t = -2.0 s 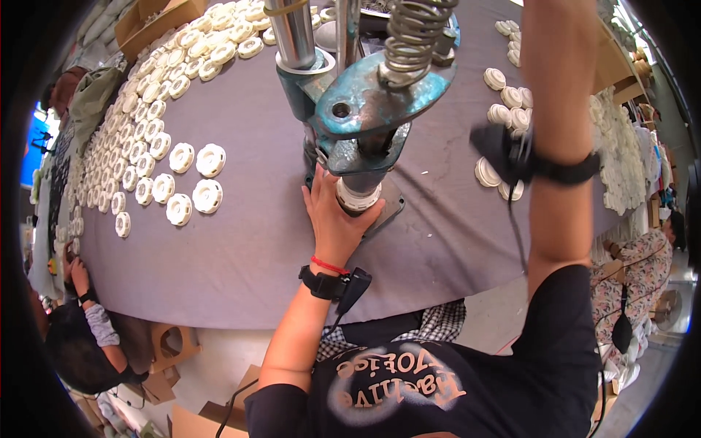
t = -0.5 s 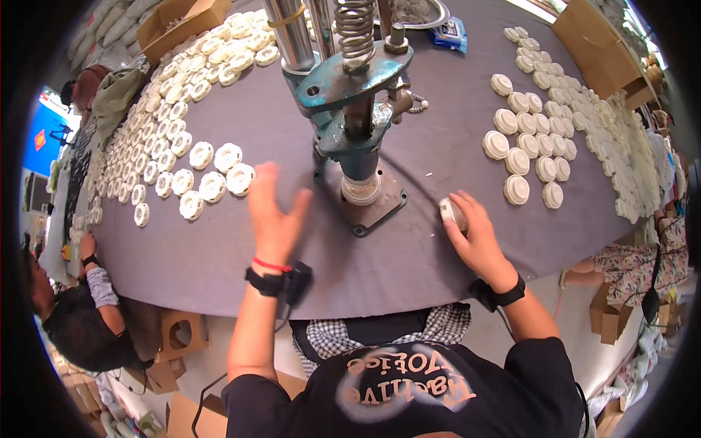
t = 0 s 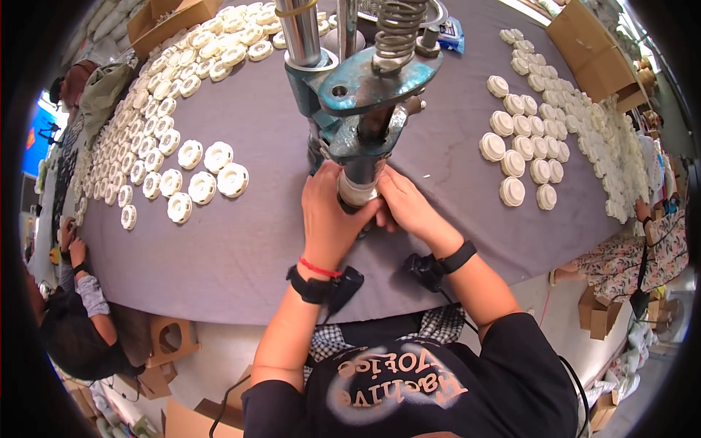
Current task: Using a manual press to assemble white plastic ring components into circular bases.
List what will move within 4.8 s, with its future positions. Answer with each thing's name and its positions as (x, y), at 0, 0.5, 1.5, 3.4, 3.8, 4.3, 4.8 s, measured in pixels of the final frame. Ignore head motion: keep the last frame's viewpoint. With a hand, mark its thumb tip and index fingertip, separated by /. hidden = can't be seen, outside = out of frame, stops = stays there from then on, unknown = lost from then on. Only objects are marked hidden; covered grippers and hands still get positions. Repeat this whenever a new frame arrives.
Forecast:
metal press lever with red knob: hidden hidden hidden hidden (448, 175) (447, 74) (363, 20)
white plastic round base: (357, 192) (361, 191) (347, 184) (216, 231) stops
white plastic round base: (512, 192) (512, 192) (512, 192) (356, 187) (367, 186) (350, 182) (267, 217)
white plastic round base: (492, 147) (492, 147) (492, 147) (492, 147) (492, 147) (468, 168) (446, 188)
left hand: (373, 197)/(341, 163) (384, 202)/(355, 167) (363, 190)/(342, 161) (380, 197)/(347, 165) (393, 199)/(343, 152) (365, 192)/(344, 158) (333, 236)/(302, 199)
right hand: (376, 169)/(362, 165) outside outside outside (447, 217)/(454, 166) (552, 127)/(547, 49) (446, 200)/(449, 174)

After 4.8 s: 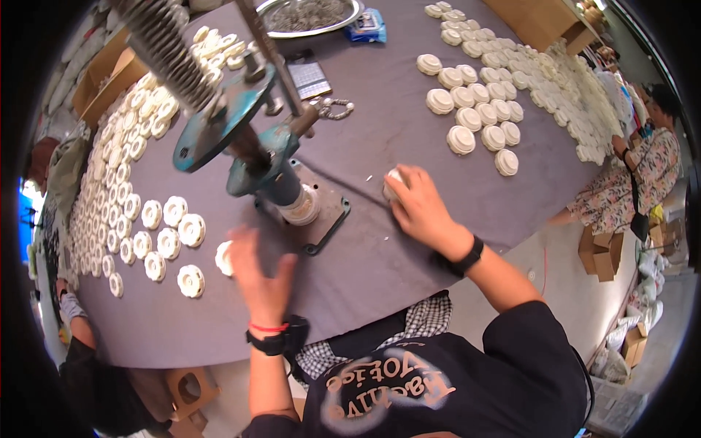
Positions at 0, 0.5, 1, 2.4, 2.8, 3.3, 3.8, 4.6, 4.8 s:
metal press lever with red knob: (266, 44) hidden hidden (376, 157) (382, 168) (378, 163) (255, 38) (310, 24) (324, 22)
white plastic round base: (227, 258) (232, 259) (232, 259) (232, 259) (232, 259) (232, 259) (210, 276) (196, 283) (196, 283)
white plastic round base: (394, 184) (302, 223) (303, 209) (299, 202) (303, 212) (300, 211) (250, 252) (210, 247) (210, 247)
white plastic round base: (461, 139) (461, 139) (461, 139) (461, 139) (461, 139) (461, 139) (472, 119) (298, 211) (300, 211)
left hand: (293, 260)/(255, 233) (322, 226)/(280, 199) (327, 217)/(288, 189) (320, 214)/(290, 181) (332, 225)/(281, 187) (323, 218)/(290, 190) (264, 253)/(228, 234) (324, 223)/(292, 190) (323, 219)/(285, 195)
right hand: (397, 196)/(393, 169) (318, 196)/(315, 178) (320, 196)/(314, 189) (394, 218)/(383, 204) (390, 211)/(373, 202) (428, 241)/(416, 209) (429, 133)/(441, 108) (310, 183)/(310, 197) (344, 69)/(344, 77)

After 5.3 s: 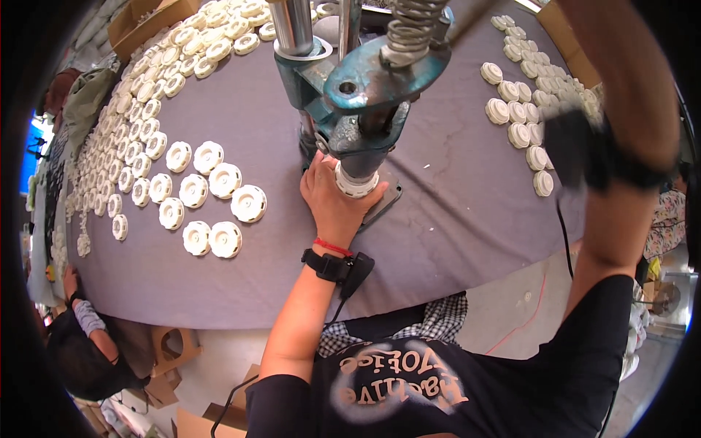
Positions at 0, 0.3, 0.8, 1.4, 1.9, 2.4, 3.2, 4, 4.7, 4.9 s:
metal press lever with red knob: (471, 20) (441, 168) (440, 180) (420, 182) (531, 203) (407, 17) (407, 17) (428, 178) (384, 11) (384, 11)
white plastic round base: (357, 181) (360, 182) (357, 199) (358, 204) (357, 197) (265, 232) (234, 238) stops
white plastic round base: (543, 183) (543, 183) (543, 183) (543, 183) (543, 183) (541, 180) (356, 197) (356, 192) (313, 239) (282, 229)
white plastic round base: (497, 111) (497, 111) (497, 111) (497, 111) (497, 111) (497, 111) (497, 111) (497, 111) (473, 134) (462, 144)
left hand: (384, 188)/(342, 160) (389, 191)/(336, 157) (381, 204)/(338, 173) (393, 217)/(324, 170) (369, 204)/(344, 173) (280, 241)/(242, 216) (376, 208)/(335, 177) (387, 214)/(324, 168) (332, 245)/(294, 216) (307, 236)/(272, 210)

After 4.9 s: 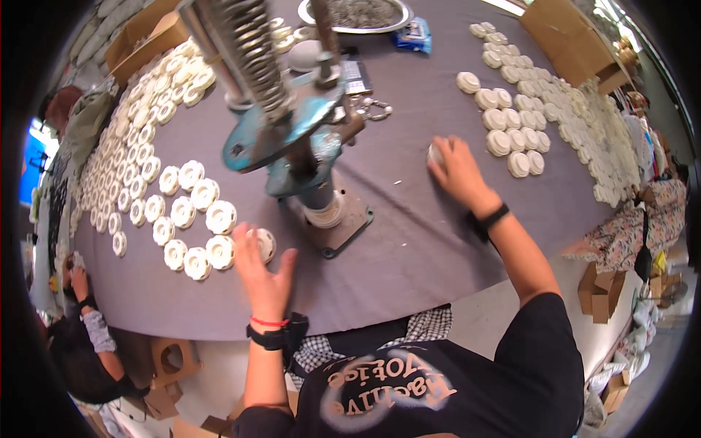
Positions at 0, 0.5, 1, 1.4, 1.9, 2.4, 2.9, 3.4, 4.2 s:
metal press lever with red knob: (326, 44) (373, 108) (408, 166) (428, 202) (398, 171) (388, 181) (328, 71) (286, 44) (286, 44)
white plastic round base: (437, 157) (330, 213) (324, 209) (328, 212) (320, 205) (319, 212) (317, 208) (267, 251) (261, 251)
white plastic round base: (498, 142) (498, 142) (498, 142) (498, 142) (498, 142) (498, 142) (498, 142) (465, 164) (333, 210)
left hand: (286, 252)/(252, 227) (352, 226)/(311, 195) (351, 220)/(310, 191) (361, 221)/(310, 181) (346, 209)/(306, 178) (355, 223)/(295, 191) (340, 215)/(313, 186) (285, 254)/(244, 228) (357, 221)/(314, 189)
right hand: (433, 162)/(438, 139) (356, 172)/(341, 188) unknown

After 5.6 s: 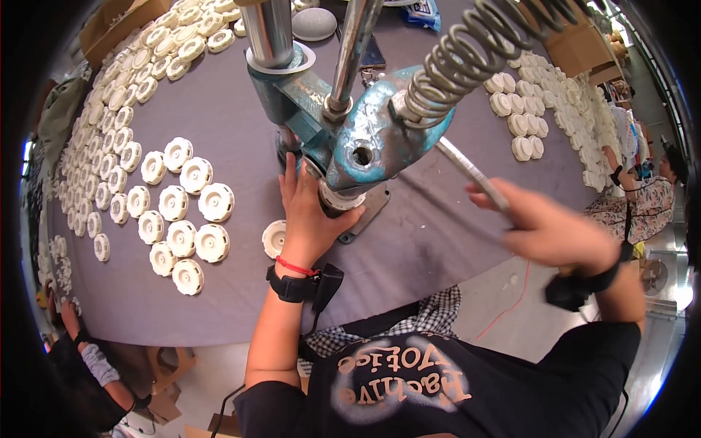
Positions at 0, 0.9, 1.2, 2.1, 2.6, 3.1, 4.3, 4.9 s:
metal press lever with red knob: (473, 175) outside outside outside (488, 144) (451, 167) hidden outside
white plastic round base: (342, 197) (328, 191) (288, 228) (255, 196) stops
white plastic round base: (521, 149) (521, 149) (515, 159) (349, 190) (340, 192) (344, 188) (280, 243) (280, 243)
white plastic round base: (501, 104) (501, 104) (501, 104) (501, 104) (501, 104) (501, 104) (363, 224) (369, 205)
left hand: (358, 211)/(325, 161) (351, 198)/(318, 163) (303, 236)/(268, 211) (372, 195)/(333, 169) (369, 195)/(321, 168) (369, 194)/(324, 165) (378, 233)/(351, 203) (382, 231)/(346, 192)
right hand: (509, 236)/(473, 193) (448, 76)/(469, 45) (504, 162)/(513, 146) (532, 23)/(512, 20) (583, 205)/(540, 94) (493, 243)/(502, 216) (381, 215)/(353, 210) (385, 180)/(373, 165)

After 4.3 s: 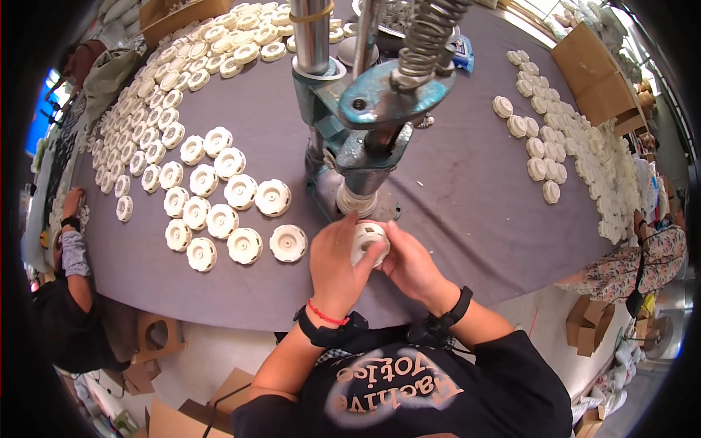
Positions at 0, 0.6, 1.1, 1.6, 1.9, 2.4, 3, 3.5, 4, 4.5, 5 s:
metal press lever with red knob: hidden (435, 29) (435, 29) (453, 142) (455, 200) (488, 178) (393, 28) (393, 28) hidden hidden hidden
white plastic round base: (369, 242) (375, 225) (363, 197) (365, 198) (363, 202) (349, 192) (365, 261) (384, 240) hidden hidden hidden
white plastic round base: (502, 106) (502, 106) (502, 106) (502, 106) (502, 106) (502, 106) (508, 109) (507, 139) stops
bunch of white plastic round bases: hidden hidden hidden hidden hidden hidden (586, 158) (586, 158) (578, 165) (579, 164) (545, 160)
left hand: (379, 246)/(359, 214) (384, 243)/(356, 203) (377, 212)/(350, 177) (386, 209)/(352, 177) (385, 212)/(347, 176) (370, 205)/(345, 173) (332, 272)/(311, 242) (326, 262)/(288, 234) (293, 269)/(267, 247) (318, 264)/(290, 239) (329, 259)/(297, 235)
right hand: (384, 228)/(360, 222) (392, 197)/(384, 186) (395, 171)/(388, 190) (570, 12)/outside (461, 259)/(459, 220) (519, 242)/(541, 203) (478, 87)/(493, 82) (511, 138)/(520, 125) (560, 140)/(565, 143) (575, 148)/(582, 150) (547, 150)/(549, 141)

